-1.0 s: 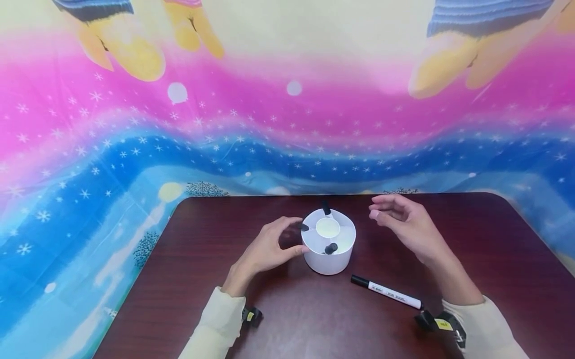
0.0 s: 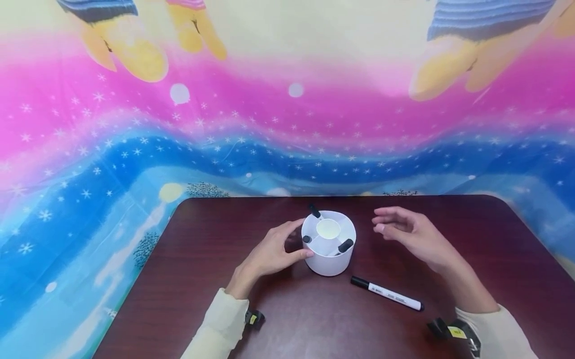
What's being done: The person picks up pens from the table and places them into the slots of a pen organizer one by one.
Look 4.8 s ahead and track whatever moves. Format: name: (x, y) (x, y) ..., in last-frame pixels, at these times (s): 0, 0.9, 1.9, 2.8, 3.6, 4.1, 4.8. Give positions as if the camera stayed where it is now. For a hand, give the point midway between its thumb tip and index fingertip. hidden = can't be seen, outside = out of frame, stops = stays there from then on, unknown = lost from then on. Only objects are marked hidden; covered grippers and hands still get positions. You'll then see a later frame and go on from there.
white marker with black cap: (387, 293) (387, 293) (386, 288) (389, 249) (387, 215) (378, 203) (375, 208)
right hand: (379, 221) (390, 265) (384, 285) (391, 242) (389, 215) (379, 203) (378, 207)

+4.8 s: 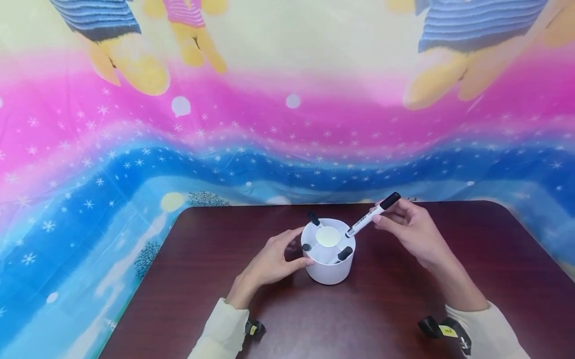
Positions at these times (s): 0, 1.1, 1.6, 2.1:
white marker with black cap: (373, 214) (361, 224) (357, 228) (347, 236)
right hand: (376, 213) (366, 223) stops

